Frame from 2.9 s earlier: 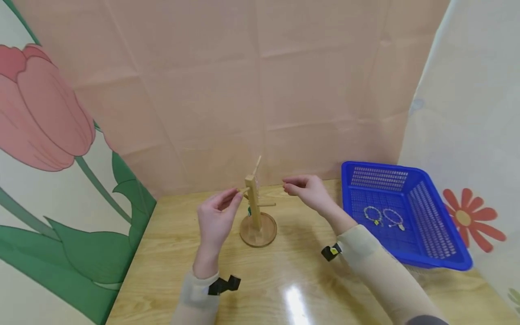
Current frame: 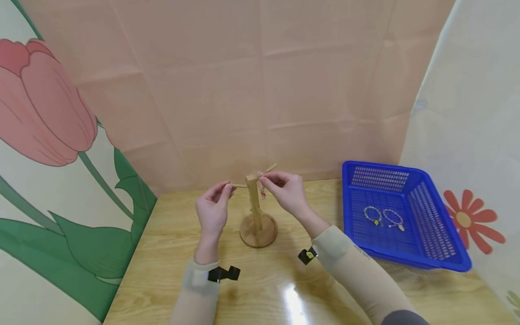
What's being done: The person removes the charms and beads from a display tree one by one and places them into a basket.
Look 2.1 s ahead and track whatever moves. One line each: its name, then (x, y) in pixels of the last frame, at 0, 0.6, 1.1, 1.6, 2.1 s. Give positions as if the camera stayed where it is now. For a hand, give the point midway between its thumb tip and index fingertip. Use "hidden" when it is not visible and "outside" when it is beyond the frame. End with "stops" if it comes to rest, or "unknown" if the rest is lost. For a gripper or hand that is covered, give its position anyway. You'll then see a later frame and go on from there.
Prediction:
bead bracelet with pink charm: (262, 184) (266, 179) (274, 171) (285, 169) (295, 168)
right hand: (272, 179) (276, 174) (284, 166) (295, 162) (307, 162)

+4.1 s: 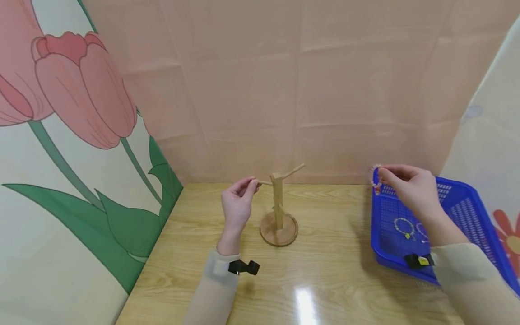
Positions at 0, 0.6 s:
bead bracelet with pink charm: (377, 177) (387, 184)
right hand: (391, 171) (402, 180)

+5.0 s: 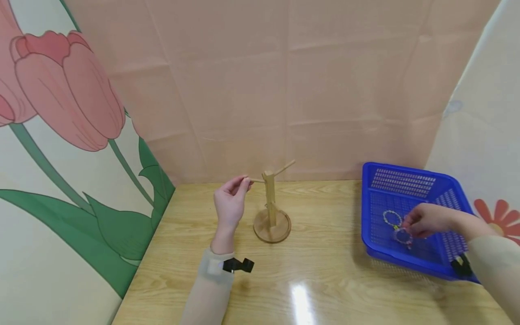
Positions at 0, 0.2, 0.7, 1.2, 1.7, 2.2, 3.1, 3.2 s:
right hand: (417, 231) (418, 231) (418, 229) (419, 230) (415, 221) (397, 205) (362, 196) (353, 195)

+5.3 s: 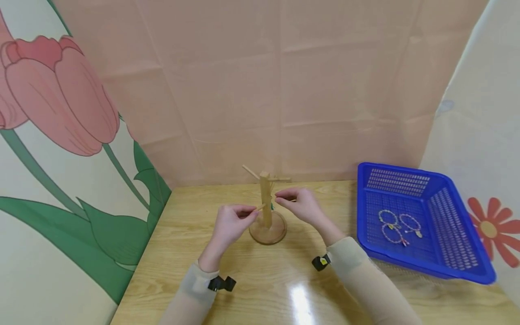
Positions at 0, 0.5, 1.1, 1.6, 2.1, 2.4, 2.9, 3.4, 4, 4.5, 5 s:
bead bracelet with green charm: (272, 202) (272, 202) (272, 203) (272, 203) (273, 202) (272, 202) (273, 201) (275, 196) (279, 187) (284, 181) (299, 177)
right hand: (286, 198) (282, 199) (280, 199) (281, 198) (281, 198) (281, 198) (283, 195) (286, 190) (291, 180) (295, 175) (310, 169)

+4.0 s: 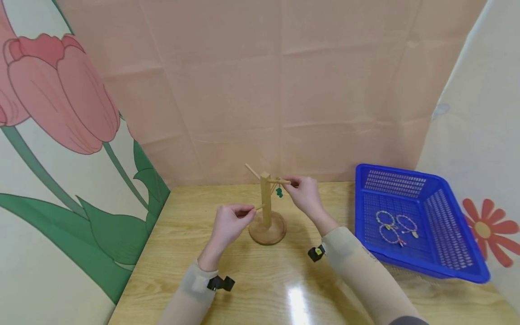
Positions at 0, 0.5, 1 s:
bead bracelet with green charm: (279, 187) (284, 181) (299, 177)
right hand: (291, 180) (294, 175) (309, 169)

